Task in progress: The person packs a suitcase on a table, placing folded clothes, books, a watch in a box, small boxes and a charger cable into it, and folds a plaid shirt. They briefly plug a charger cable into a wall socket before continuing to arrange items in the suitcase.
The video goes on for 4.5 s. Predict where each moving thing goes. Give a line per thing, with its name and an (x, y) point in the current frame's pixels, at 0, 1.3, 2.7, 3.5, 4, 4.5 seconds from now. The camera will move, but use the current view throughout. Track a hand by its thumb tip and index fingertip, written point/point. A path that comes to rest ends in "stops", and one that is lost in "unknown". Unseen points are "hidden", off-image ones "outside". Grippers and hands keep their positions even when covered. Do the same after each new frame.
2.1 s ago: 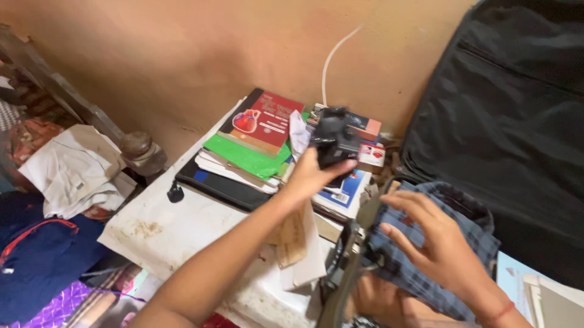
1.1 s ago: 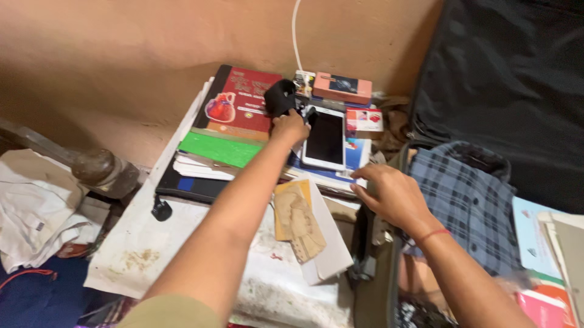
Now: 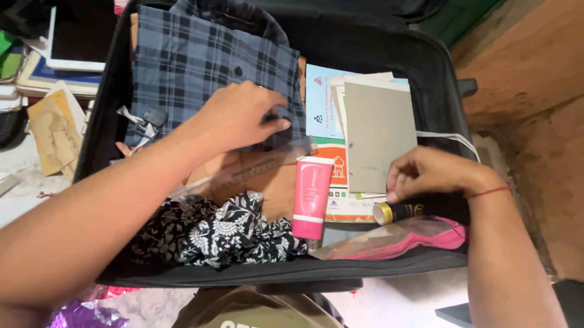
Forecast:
black bottle with gold cap: (401, 211) (312, 154) (294, 224) (312, 92) outside (23, 70)
left hand: (282, 126)/(277, 108) (307, 107)/(315, 133) (297, 188)/(311, 157) (288, 98)/(277, 66) (14, 76)/outside (50, 92)/(16, 63)
right hand: (393, 196)/(393, 193) (349, 172)/(342, 146) (302, 180)/(282, 174) (357, 106)/(348, 84) (19, 34)/outside (70, 84)/(80, 68)

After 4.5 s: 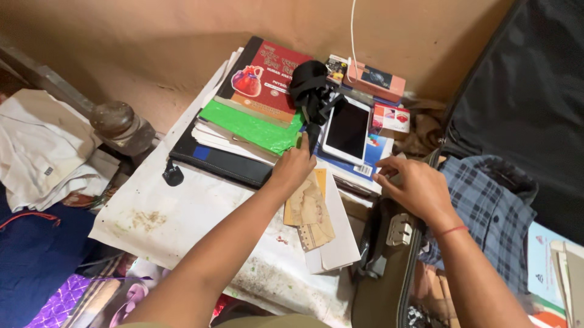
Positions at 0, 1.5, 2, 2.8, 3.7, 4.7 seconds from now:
black bottle with gold cap: (309, 139) (311, 153) stops
pink cosmetic tube: hidden outside (574, 307) (583, 257) outside (394, 181)
left hand: (313, 156)/(301, 131) (537, 308)/(527, 287) (567, 315)/(549, 305) (538, 244)/(529, 239) (581, 267)/(567, 250) (370, 163)/(383, 181)
right hand: (375, 177)/(379, 166) outside outside/(568, 288) (549, 284)/(575, 247) outside (416, 179)/(416, 148)

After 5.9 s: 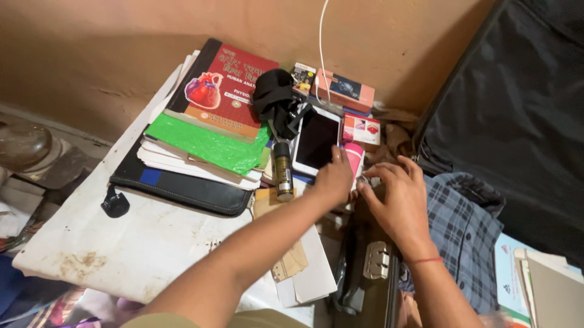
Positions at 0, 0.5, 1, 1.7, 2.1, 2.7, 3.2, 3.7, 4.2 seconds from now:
pink cosmetic tube: (351, 162) (350, 167) (373, 189) (434, 247) (434, 247) (434, 247) (434, 247) (434, 247) hidden
folded blue plaid shirt: (454, 237) (454, 237) (454, 237) (447, 220) (481, 251) (535, 260) (489, 246) (534, 254) (457, 318)
left hand: (351, 185)/(338, 147) (345, 180)/(336, 169) (450, 175)/(461, 158) (422, 279)/(448, 225) (445, 286)/(468, 250) (489, 289)/(540, 279) (470, 237)/(445, 188) (492, 237)/(418, 186) outside/(384, 327)
right hand: (363, 186)/(371, 174) (361, 184)/(368, 175) (428, 188)/(430, 173) (455, 292)/(472, 244) (520, 292)/(522, 273) outside/(563, 238) (538, 268)/(530, 236) outside (552, 323)/(501, 270)

